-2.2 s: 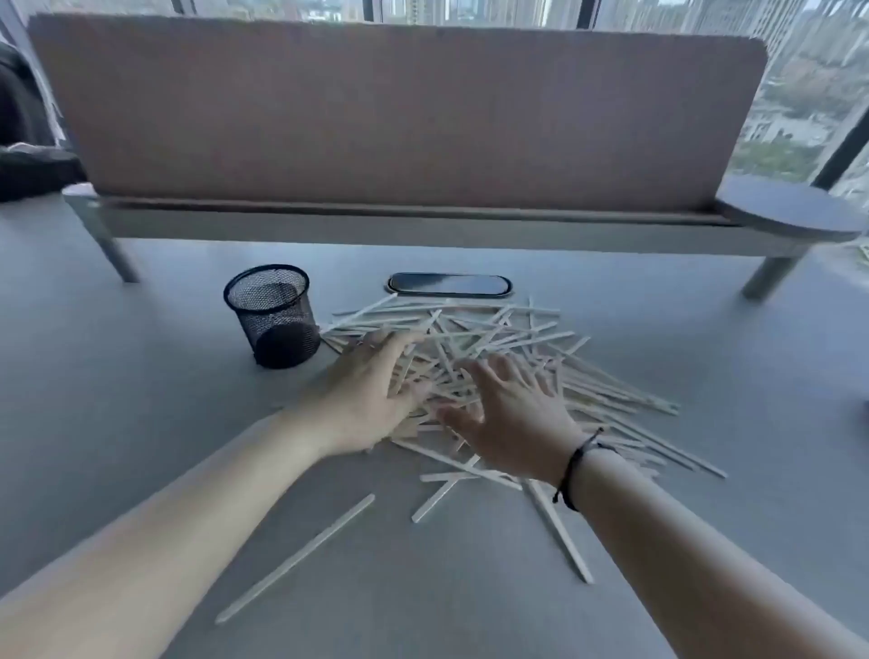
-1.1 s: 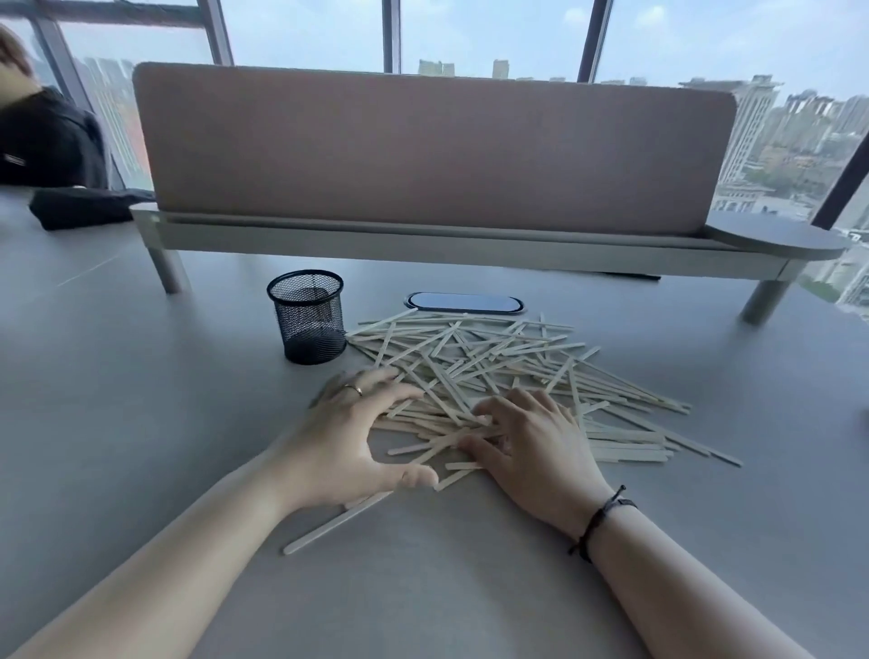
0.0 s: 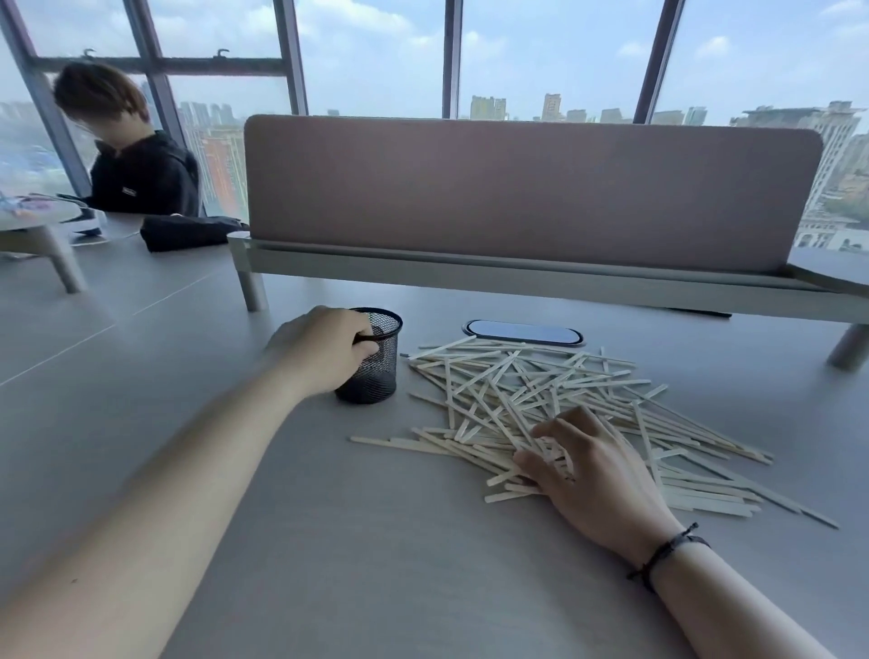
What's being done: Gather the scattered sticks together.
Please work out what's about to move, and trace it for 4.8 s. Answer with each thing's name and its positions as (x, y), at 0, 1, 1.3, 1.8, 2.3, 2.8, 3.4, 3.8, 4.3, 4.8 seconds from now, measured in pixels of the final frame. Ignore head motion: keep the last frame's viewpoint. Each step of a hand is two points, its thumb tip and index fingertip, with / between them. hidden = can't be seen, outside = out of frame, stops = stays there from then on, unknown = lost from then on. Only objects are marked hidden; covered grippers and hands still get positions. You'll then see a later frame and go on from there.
black mesh pen holder: (369, 359) (342, 381) stops
pile of wooden sticks: (550, 414) (528, 424) (525, 422) (540, 442) (564, 472) (560, 474) (580, 516) (608, 530) (603, 499) (602, 490)
left hand: (372, 340)/(362, 351) (528, 496)/(503, 398) (509, 475)/(501, 397) (517, 487)/(494, 401) (529, 500)/(508, 406) (512, 457)/(496, 405) (524, 481)/(508, 431) (549, 650)/(562, 476) (558, 565)/(528, 448) (544, 513)/(508, 456)
right hand: (518, 454)/(527, 438) (493, 367)/(510, 353) (434, 357)/(449, 328) (468, 392)/(470, 369) (560, 373)/(577, 357) (531, 367)/(542, 373) (572, 420)/(570, 405) (714, 652)/(672, 478) (625, 583)/(630, 436) (620, 577)/(609, 458)

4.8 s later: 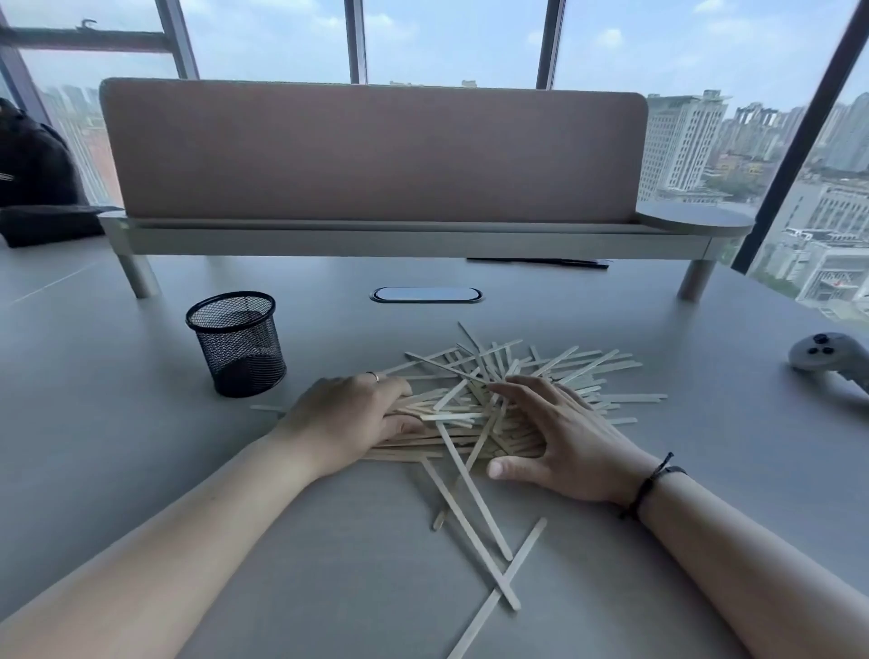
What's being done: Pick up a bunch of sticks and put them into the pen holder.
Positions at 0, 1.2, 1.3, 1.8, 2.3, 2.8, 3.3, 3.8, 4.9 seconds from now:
pile of wooden sticks: (482, 408) (471, 405) (471, 404) (469, 406) (471, 407) (494, 402) (503, 407) (516, 408) (532, 402)
bunch of wooden sticks: (405, 419) (255, 287) (267, 307) (313, 371) (295, 356) (189, 235) (227, 326) stops
left hand: (429, 431)/(404, 394) (307, 264)/(277, 317) (311, 280)/(293, 338) (351, 319)/(323, 374) (318, 296)/(304, 344) (196, 164)/(201, 221) (249, 251)/(225, 253) (393, 389)/(383, 380) (397, 496)/(385, 374)
right hand: (489, 468)/(489, 381) (490, 463)/(489, 380) (488, 462)/(489, 383) (482, 465)/(483, 386) (483, 461)/(481, 383) (353, 481)/(362, 391) (340, 479)/(354, 414) (326, 463)/(347, 396) (363, 300)/(423, 335)

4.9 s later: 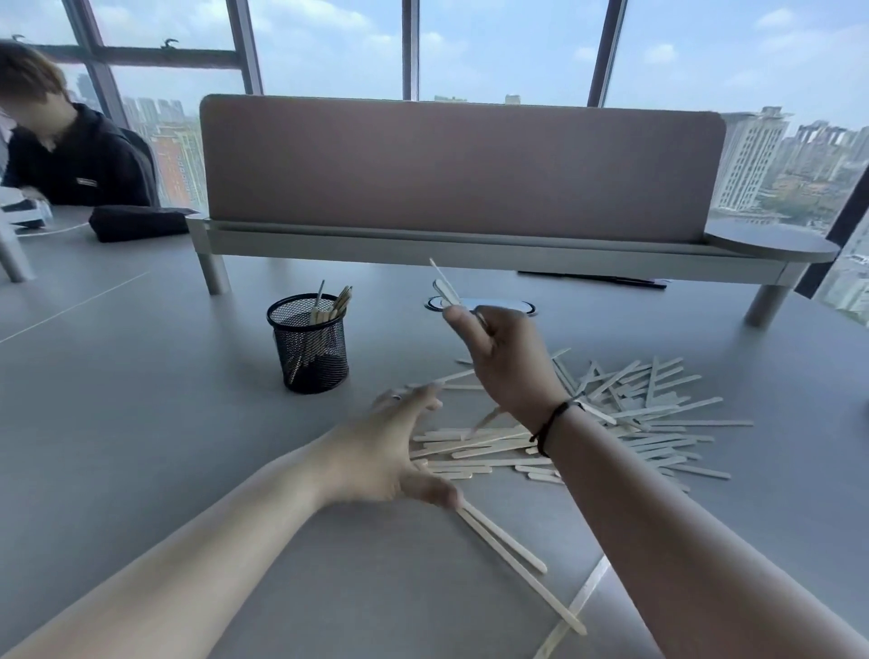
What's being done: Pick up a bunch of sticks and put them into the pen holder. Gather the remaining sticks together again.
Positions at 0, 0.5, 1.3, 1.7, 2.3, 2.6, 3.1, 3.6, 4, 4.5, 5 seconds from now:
bunch of wooden sticks: (478, 326) (475, 301) (519, 318) (511, 336) (487, 366) (487, 362) (407, 286) (306, 291) (307, 317) hidden hidden
bunch of wooden sticks: hidden hidden (437, 402) (385, 358) (358, 376) (354, 379) (267, 286) (285, 302) (286, 324) hidden hidden
left hand: (469, 503)/(449, 381) (504, 456)/(505, 427) (435, 398)/(450, 383) (427, 347)/(375, 386) (393, 322)/(369, 376) (388, 323)/(353, 363) (275, 208)/(249, 266) (282, 220)/(285, 240) (258, 242)/(271, 249) (444, 487)/(443, 385) (460, 430)/(445, 394)
right hand: (444, 308)/(496, 346) (434, 257)/(484, 304) (506, 266)/(507, 308) (493, 289)/(483, 322) (448, 323)/(475, 357) (450, 311)/(479, 348) (379, 222)/(413, 261) (282, 201)/(301, 235) (277, 255)/(287, 281) (446, 354)/(465, 340) (473, 375)/(485, 373)

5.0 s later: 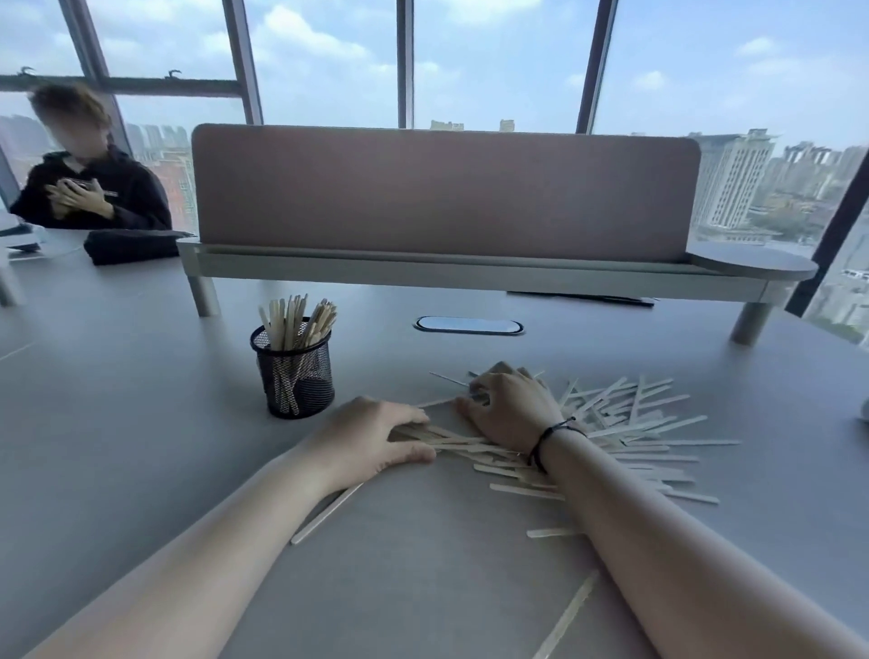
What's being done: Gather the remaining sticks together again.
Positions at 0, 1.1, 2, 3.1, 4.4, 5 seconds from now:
pile of wooden sticks: (584, 435) (507, 486) (482, 473) (538, 492) (560, 524) (550, 514)
bunch of wooden sticks: hidden hidden hidden (430, 439) (426, 429) (417, 417)
left hand: (441, 453)/(429, 416) (457, 457)/(441, 400) (449, 495)/(448, 412) (441, 453)/(436, 412) (412, 427)/(409, 425) (404, 415)/(415, 410)
right hand: (458, 396)/(471, 393) (449, 422)/(461, 405) (403, 379)/(408, 376) (439, 392)/(452, 369) (445, 440)/(447, 411) (437, 410)/(453, 378)

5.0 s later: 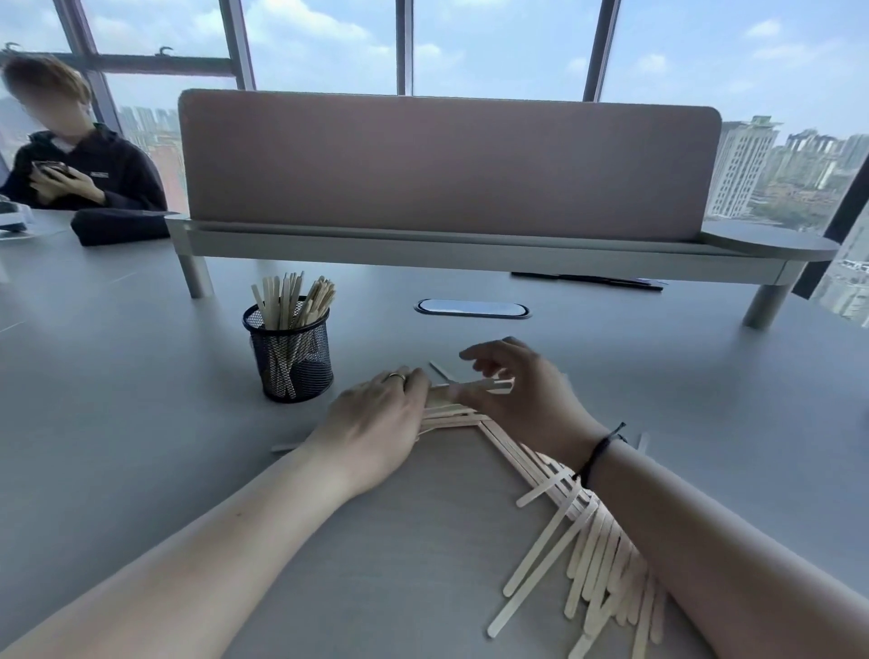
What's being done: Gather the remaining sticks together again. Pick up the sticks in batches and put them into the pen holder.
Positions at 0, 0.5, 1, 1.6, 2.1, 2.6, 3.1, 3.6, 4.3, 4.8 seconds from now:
pile of wooden sticks: (563, 503) (558, 489) (552, 490) (540, 489) (542, 492) (520, 501) stops
bunch of wooden sticks: (421, 401) (368, 342) (323, 335) (339, 350) (336, 349) (360, 389) (355, 394) (348, 395) (347, 391) (361, 391)
bunch of wooden sticks: hidden hidden hidden hidden hidden (496, 434) (493, 435) (479, 392) (508, 300) (480, 341)
left hand: (407, 399)/(418, 394) (406, 337)/(367, 365) (365, 326)/(373, 358) (378, 320)/(356, 354) (368, 302)/(353, 375) (399, 331)/(379, 392) (396, 334)/(360, 380) (389, 333)/(351, 382) (387, 329)/(353, 385) (402, 333)/(387, 378)
right hand: (443, 393)/(459, 360) (480, 447)/(527, 406) (475, 451)/(533, 422) (478, 430)/(514, 427) (461, 435)/(492, 409) (470, 440)/(505, 427) (480, 431)/(499, 420) (475, 390)/(483, 395) (487, 260)/(509, 304) (465, 295)/(477, 347)

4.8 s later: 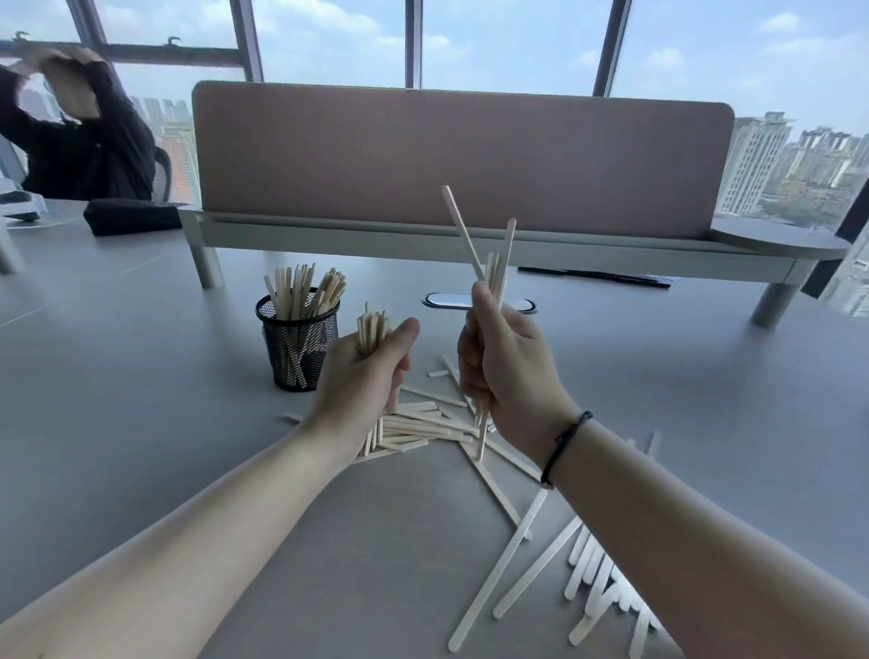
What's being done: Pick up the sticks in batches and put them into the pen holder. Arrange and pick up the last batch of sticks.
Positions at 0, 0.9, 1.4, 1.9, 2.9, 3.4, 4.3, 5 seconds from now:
pile of wooden sticks: (523, 489) (523, 489) (523, 489) (523, 489) (523, 489) (523, 489) (492, 461) (678, 657)
bunch of wooden sticks: (372, 380) (353, 368) (353, 365) (355, 392) (279, 299) (295, 300) hidden hidden
bunch of wooden sticks: (489, 333) (465, 371) (482, 365) (474, 387) (309, 295) (318, 297) hidden hidden
left hand: (412, 324)/(397, 368) (392, 317)/(398, 331) (383, 303)/(382, 327) (405, 326)/(364, 371) (248, 236)/(267, 263) (273, 221)/(319, 254) (421, 479)/(415, 373) (474, 430)/(453, 408)
right hand: (476, 288)/(486, 339) (411, 348)/(465, 384) (434, 327)/(476, 371) (427, 343)/(477, 375) (295, 226)/(284, 238) (326, 258)/(320, 283) (464, 397)/(478, 385) (515, 580)/(461, 427)

